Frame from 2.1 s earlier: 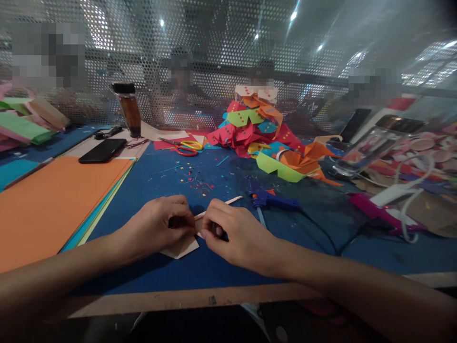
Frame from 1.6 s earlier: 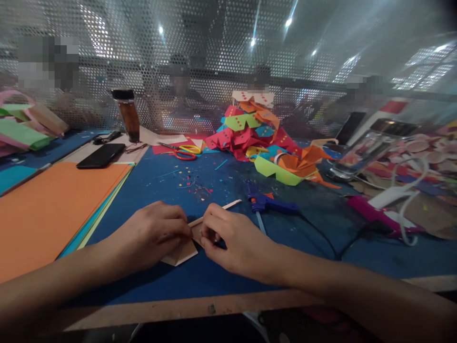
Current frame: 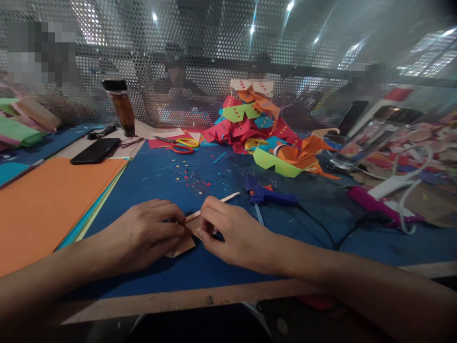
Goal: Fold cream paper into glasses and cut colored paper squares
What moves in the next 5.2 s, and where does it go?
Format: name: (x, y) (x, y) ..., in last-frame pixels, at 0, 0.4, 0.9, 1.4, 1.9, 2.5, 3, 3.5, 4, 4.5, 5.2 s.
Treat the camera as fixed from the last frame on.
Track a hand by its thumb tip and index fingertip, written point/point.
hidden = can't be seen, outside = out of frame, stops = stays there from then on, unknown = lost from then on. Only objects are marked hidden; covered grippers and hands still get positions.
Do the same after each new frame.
left hand: (181, 234)/(185, 242) (179, 233)/(180, 244) (176, 232)/(183, 243) (177, 232)/(184, 244) (177, 232)/(187, 241) (177, 231)/(191, 239) (176, 231)/(186, 240) (178, 230)/(186, 239) (179, 231)/(186, 239) (183, 247)/(189, 239) (176, 238)/(186, 239)
right hand: (203, 231)/(207, 235) (208, 230)/(192, 232) (212, 234)/(198, 240) (213, 235)/(194, 237) (218, 233)/(201, 240) (217, 233)/(196, 236) (213, 235)/(195, 236) (217, 236)/(200, 243) (220, 233)/(198, 237) (217, 227)/(206, 233) (208, 218)/(211, 219)

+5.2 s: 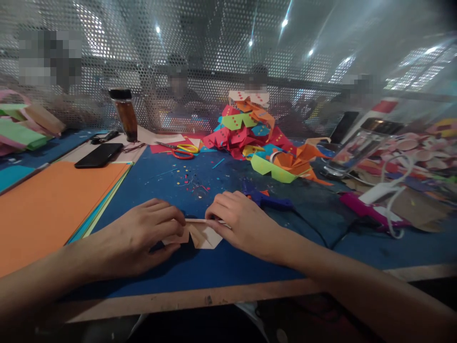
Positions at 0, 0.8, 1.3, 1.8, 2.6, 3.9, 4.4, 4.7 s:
cream folded paper glasses: (193, 231) (194, 233) (195, 233) (196, 235) (196, 241) stops
right hand: (208, 221)/(210, 222) (210, 223)/(215, 225) (208, 224)/(213, 225) (214, 229)/(217, 231) (197, 226)/(190, 228) (193, 231)/(190, 231) stops

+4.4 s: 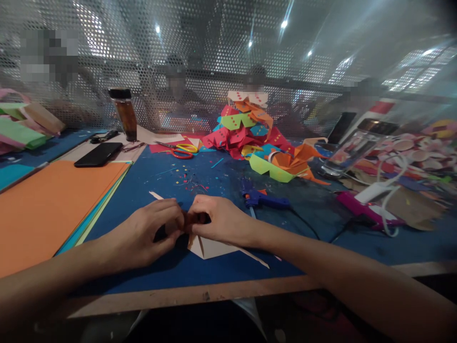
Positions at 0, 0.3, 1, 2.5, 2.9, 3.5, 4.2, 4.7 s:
left hand: (177, 230)/(178, 237) (176, 229)/(181, 239) (167, 231)/(179, 243) stops

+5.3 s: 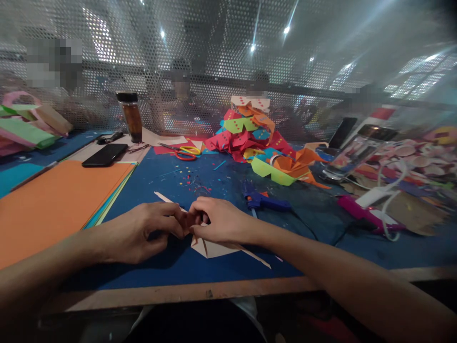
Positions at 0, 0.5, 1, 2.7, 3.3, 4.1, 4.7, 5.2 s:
cream folded paper glasses: (196, 239) (196, 238) (196, 238) (199, 240) (200, 232) (198, 228) (184, 237) (206, 184)
right hand: (196, 229)/(192, 224) (197, 226)/(192, 224) (197, 226)/(192, 224) (197, 229)/(191, 225) (202, 215)/(198, 217) (200, 220)/(202, 219) (195, 216)/(189, 216) (211, 176)/(203, 174)

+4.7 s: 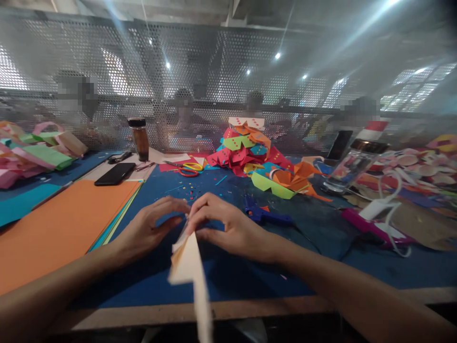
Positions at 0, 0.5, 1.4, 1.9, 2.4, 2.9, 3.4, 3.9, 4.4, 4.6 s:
cream folded paper glasses: (186, 252) (206, 201) (189, 220) (186, 212) (187, 192) (194, 238) (192, 242) (193, 246) stops
left hand: (179, 217)/(188, 215) (180, 208)/(182, 203) (176, 203)/(180, 206) (170, 195)/(175, 198) (172, 199)/(175, 203) (180, 205)/(190, 208) (198, 202)/(196, 206) (204, 210)/(197, 214) stops
right hand: (196, 232)/(190, 233) (210, 194)/(203, 192) (198, 217)/(197, 218) (202, 211)/(203, 215) (210, 198)/(205, 199) (206, 211)/(196, 213) (204, 215)/(193, 218) (202, 205)/(201, 205) (201, 209)/(201, 208) (201, 210)/(201, 209)

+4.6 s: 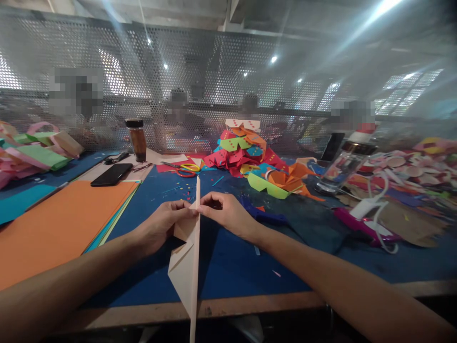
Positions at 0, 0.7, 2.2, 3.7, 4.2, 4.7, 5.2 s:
left hand: (201, 213)/(193, 216) (200, 213)/(194, 216) (197, 210)/(193, 215) (201, 211)/(195, 219) (198, 208)/(191, 220) (196, 203)/(186, 216) (193, 199)/(189, 214)
right hand: (198, 209)/(197, 208) (198, 210)/(197, 209) (200, 207)/(194, 208) (192, 221)/(204, 229) (191, 226)/(204, 234) (193, 223)/(204, 231) (193, 222)/(204, 230)

